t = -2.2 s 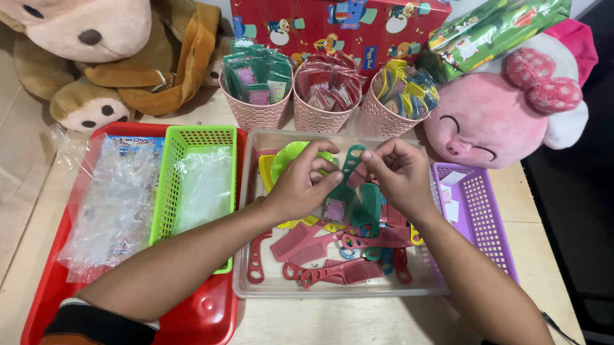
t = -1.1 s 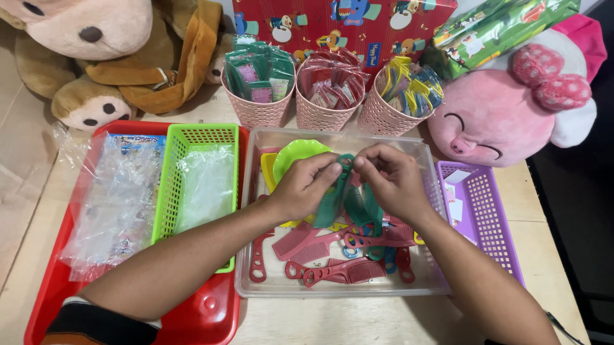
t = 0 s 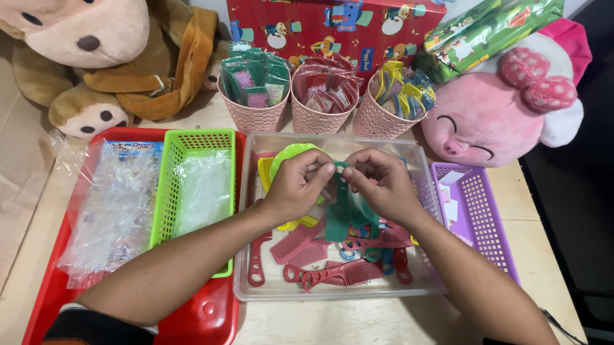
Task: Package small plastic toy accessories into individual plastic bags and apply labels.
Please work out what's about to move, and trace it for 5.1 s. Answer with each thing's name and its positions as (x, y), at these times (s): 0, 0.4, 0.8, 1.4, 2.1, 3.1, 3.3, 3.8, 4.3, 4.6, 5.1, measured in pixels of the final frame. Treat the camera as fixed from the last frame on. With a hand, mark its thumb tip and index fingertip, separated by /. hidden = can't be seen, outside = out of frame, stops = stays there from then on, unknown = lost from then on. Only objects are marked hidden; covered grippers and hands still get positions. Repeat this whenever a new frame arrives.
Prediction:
green comb in clear plastic bag with pink label: (339, 203) (340, 202) (340, 200) (333, 199) (336, 205) (330, 203) (329, 202) (325, 202) (324, 198) (330, 196) (327, 200)
left hand: (331, 167)/(336, 171) (333, 166)/(336, 172) (332, 167)/(335, 172) (316, 172)/(336, 168) (336, 169)/(339, 167) (325, 164)/(333, 168) (327, 165)/(336, 168) (335, 168)/(339, 165) (343, 184)/(347, 164) (343, 183)/(346, 161) (343, 178)/(343, 178)
right hand: (344, 170)/(345, 166) (345, 170)/(345, 165) (351, 161)/(346, 165) (346, 168)/(347, 170) (346, 171)/(347, 174) (343, 171)/(345, 174) (343, 171)/(344, 175) (340, 174)/(343, 175) (352, 161)/(353, 166) (361, 155)/(358, 155) (350, 163)/(345, 163)

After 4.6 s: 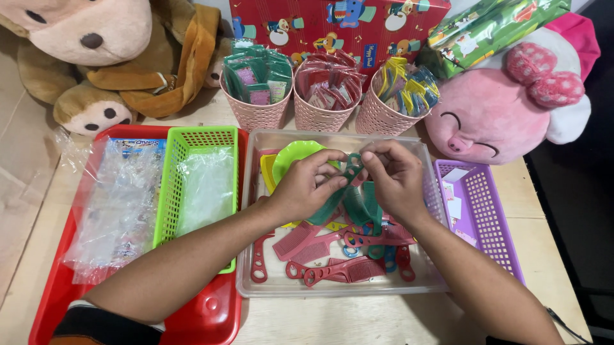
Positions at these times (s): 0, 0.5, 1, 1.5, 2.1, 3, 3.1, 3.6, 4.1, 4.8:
green comb in clear plastic bag with pink label: (333, 194) (330, 197) (322, 200) (314, 203) (307, 210) (304, 214) (304, 214) (310, 202) (312, 200) (305, 211)
left hand: (345, 181)/(349, 158) (346, 175)/(346, 175) (342, 170)/(342, 169) (341, 167)/(342, 166) (343, 175)/(346, 174) (348, 191)/(352, 186) (347, 192)/(351, 188) (347, 188)/(348, 185) (345, 189)/(350, 182) (347, 179)/(351, 175)
right hand: (364, 152)/(362, 152) (353, 160)/(348, 160) (349, 168)/(347, 162) (353, 162)/(355, 153) (356, 168)/(353, 170) (353, 184)/(350, 185) (349, 188)/(348, 187) (354, 187)/(355, 186) (353, 175)/(357, 172) (351, 174)/(340, 172)

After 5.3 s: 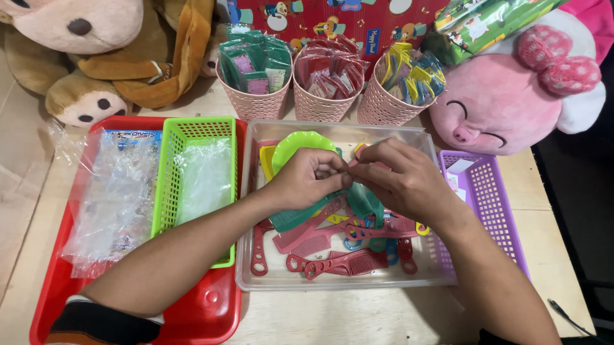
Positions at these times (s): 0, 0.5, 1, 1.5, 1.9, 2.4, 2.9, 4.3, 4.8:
green comb in clear plastic bag with pink label: (305, 205) (311, 192) (308, 210) (309, 206) (307, 201) (310, 191) (295, 167) (293, 189) (308, 196)
left hand: (352, 180)/(353, 175) (349, 173)/(352, 174) (355, 191)/(353, 187) (350, 195)/(354, 192) (347, 193)/(355, 185) (345, 182)/(354, 177) (323, 143)/(329, 142) (322, 141)/(326, 148) (340, 163)/(348, 164)
right hand: (355, 171)/(354, 174) (350, 170)/(353, 173) (354, 179)/(354, 177) (353, 184)/(360, 187) (351, 181)/(362, 188) (348, 172)/(360, 183) (342, 161)/(340, 163) (340, 165)/(344, 162) (350, 162)/(352, 162)

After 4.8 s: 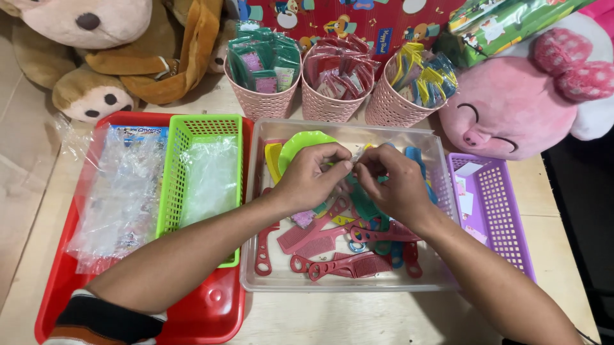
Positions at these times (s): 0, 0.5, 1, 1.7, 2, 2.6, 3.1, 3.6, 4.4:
right hand: (359, 164)/(361, 164) (360, 165)/(360, 169) (351, 174)/(350, 177) (356, 177)/(355, 169) (353, 178)/(353, 172) (352, 183)/(354, 185) (358, 178)/(361, 183) (356, 168)/(359, 173) (359, 167)/(359, 169)

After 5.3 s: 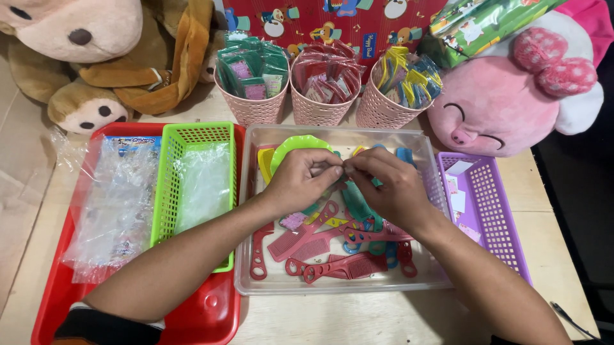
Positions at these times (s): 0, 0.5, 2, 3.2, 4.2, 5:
green comb in clear plastic bag with pink label: (309, 202) (308, 199) (301, 214) stops
right hand: (352, 163)/(346, 164) (350, 166)/(342, 170) (355, 166)/(356, 160) (348, 169)/(344, 167) (343, 174)/(341, 173) (346, 175)/(339, 172)

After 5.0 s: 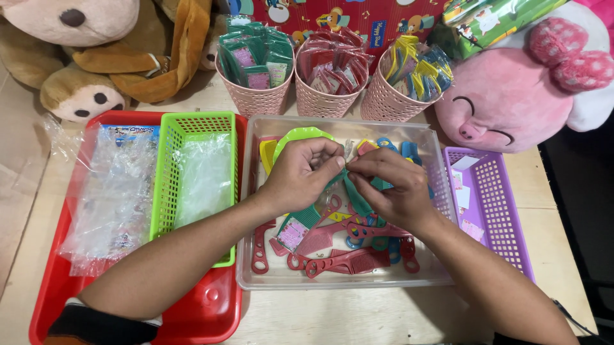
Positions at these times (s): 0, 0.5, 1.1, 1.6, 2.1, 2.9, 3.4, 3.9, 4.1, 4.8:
left hand: (341, 159)/(346, 160) (343, 162)/(348, 162) (347, 175)/(348, 177) (338, 158)/(344, 161) (340, 162)/(345, 164) (346, 171)/(351, 172) (339, 159)/(343, 160) (340, 161)/(344, 162) (339, 162)/(344, 165) (337, 156)/(341, 159)
right hand: (353, 170)/(346, 167) (353, 162)/(349, 168) (355, 172)/(356, 188) (352, 163)/(349, 167) (348, 159)/(344, 164) (350, 174)/(354, 185) (358, 160)/(353, 161) stops

